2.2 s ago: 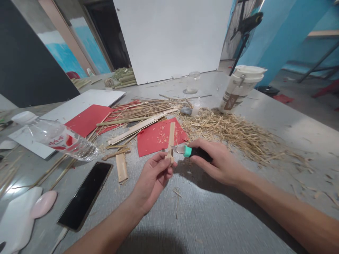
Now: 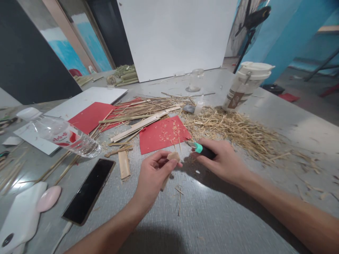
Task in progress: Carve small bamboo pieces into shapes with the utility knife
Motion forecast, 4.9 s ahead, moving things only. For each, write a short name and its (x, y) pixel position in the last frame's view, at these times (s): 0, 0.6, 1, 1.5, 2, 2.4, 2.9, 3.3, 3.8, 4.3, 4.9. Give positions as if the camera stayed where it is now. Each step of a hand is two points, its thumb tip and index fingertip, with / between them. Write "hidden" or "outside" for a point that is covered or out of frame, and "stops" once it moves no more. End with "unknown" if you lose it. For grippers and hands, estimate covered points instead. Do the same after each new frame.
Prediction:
carved bamboo piece: (169, 171) (166, 170) (166, 171) (165, 162) (169, 162) (170, 164) (169, 168) (168, 172) (169, 169) (185, 183) (185, 191)
green and black utility knife: (202, 150) (196, 159) (196, 162) (194, 150) (198, 148) (195, 153) (195, 152) (196, 152) (198, 150) (199, 152) (203, 154)
left hand: (179, 158)/(176, 159) (174, 152)/(170, 158) (175, 153)/(168, 161) (173, 149)/(165, 154) (174, 154)/(164, 141) (176, 156)/(168, 143) (178, 158)/(171, 147) (175, 159)/(174, 152) (168, 151)/(168, 148) (182, 161)/(185, 152) (181, 166)/(184, 162)
right hand: (192, 154)/(200, 158) (192, 162)/(191, 162) (191, 166)/(190, 163) (191, 151)/(192, 151) (193, 149)/(193, 152) (189, 155)/(191, 157) (190, 155)/(190, 157) (190, 156)/(189, 156) (190, 153)/(191, 155) (184, 163)/(185, 155) (186, 167)/(185, 167)

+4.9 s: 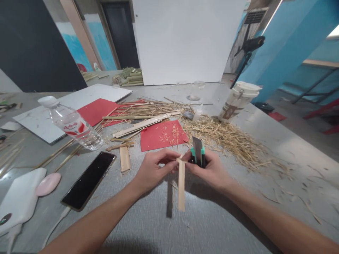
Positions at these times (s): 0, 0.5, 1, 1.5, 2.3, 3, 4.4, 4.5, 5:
carved bamboo piece: (181, 184) (182, 185) (172, 168) (174, 166) (174, 171) (175, 172) (173, 168) (173, 169) (170, 169)
green and black utility knife: (199, 154) (196, 158) (192, 155) (194, 160) (194, 165) (193, 164) (191, 163) (186, 168) (188, 166)
left hand: (179, 163)/(182, 159) (179, 163)/(181, 162) (174, 152)/(173, 154) (177, 158)/(176, 160) (181, 163)/(178, 164) (182, 164)/(177, 163) (179, 162)/(176, 163) (180, 163)/(177, 164) (176, 164)/(171, 163)
right hand: (183, 164)/(183, 164) (187, 167)/(185, 169) (188, 158)/(184, 159) (183, 167)/(192, 162) (182, 170)/(194, 169) (182, 169)/(191, 167) (179, 170)/(190, 165) (177, 174)/(187, 167) (175, 173)/(186, 167)

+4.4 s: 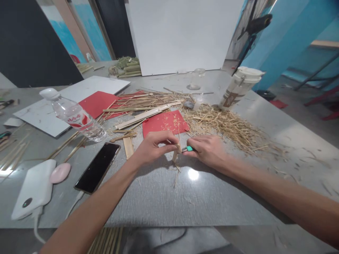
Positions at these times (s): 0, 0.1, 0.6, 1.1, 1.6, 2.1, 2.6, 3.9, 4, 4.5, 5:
green and black utility knife: (192, 149) (187, 154) (189, 152) (184, 155) (185, 155) (189, 151) stops

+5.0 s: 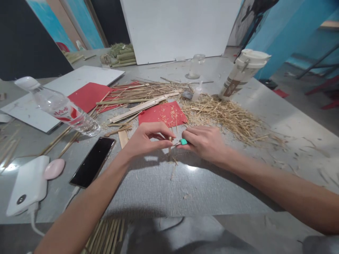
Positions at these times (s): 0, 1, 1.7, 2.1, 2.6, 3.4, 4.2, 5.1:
carved bamboo piece: (170, 147) (168, 146) (169, 145) (170, 147) (169, 143) (151, 125) (172, 144) (173, 137)
green and black utility knife: (188, 142) (183, 147) (184, 143) (183, 143) (180, 146) (192, 135) (201, 148) (203, 148)
left hand: (176, 145)/(176, 140) (173, 144)/(170, 140) (177, 142)/(171, 139) (178, 142)/(171, 138) (176, 141)/(170, 137) (139, 107)/(143, 113) (167, 125)/(166, 132) (169, 128)/(167, 132)
right hand: (177, 143)/(187, 143) (174, 148)/(184, 146) (174, 145)/(183, 141) (173, 148)/(182, 142) (171, 149)/(181, 146) (182, 137)/(191, 140) (182, 156)/(173, 145) (183, 153)/(190, 149)

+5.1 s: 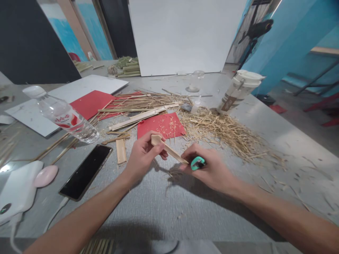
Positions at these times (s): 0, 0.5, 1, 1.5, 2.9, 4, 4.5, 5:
carved bamboo piece: (169, 150) (168, 159) (168, 159) (170, 162) (169, 160) (167, 161) (167, 160) (153, 144)
green and black utility knife: (199, 163) (189, 157) (185, 152) (186, 153) (183, 154) (180, 155) (180, 158) (189, 138)
left hand: (166, 142)/(163, 144) (174, 151)/(169, 158) (176, 152)/(170, 160) (178, 155)/(168, 161) (176, 154)/(168, 161) (174, 150)/(166, 158) (173, 150)/(164, 158) (149, 124)/(146, 134)
right hand: (179, 167)/(186, 164) (184, 147)/(191, 160) (183, 142)/(188, 155) (183, 143)/(188, 156) (180, 144)/(185, 155) (181, 147)/(187, 157) (178, 150)/(185, 158) (189, 129)/(188, 149)

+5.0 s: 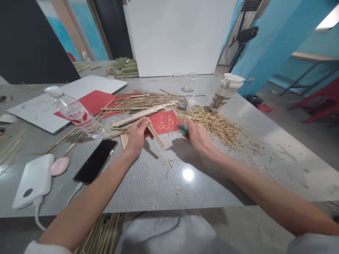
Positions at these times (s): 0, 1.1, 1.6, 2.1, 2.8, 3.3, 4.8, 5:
carved bamboo piece: (155, 135) (165, 140) (166, 136) (171, 135) (171, 131) (162, 160) (159, 164) (158, 164)
green and black utility knife: (185, 131) (189, 149) (188, 148) (193, 138) (185, 137) (179, 161) (176, 154) (176, 154)
left hand: (152, 118)/(149, 127) (176, 148)/(172, 145) (174, 143)/(169, 139) (173, 139)/(172, 145) (172, 133)/(171, 144) (161, 167)/(165, 187) (157, 167)/(163, 185) (156, 167)/(163, 185)
right hand: (185, 122)/(184, 140) (175, 155)/(181, 157) (173, 156)/(181, 157) (176, 143)/(185, 147) (181, 139)/(180, 137) (174, 170)/(180, 164) (168, 160)/(176, 157) (167, 159)/(176, 157)

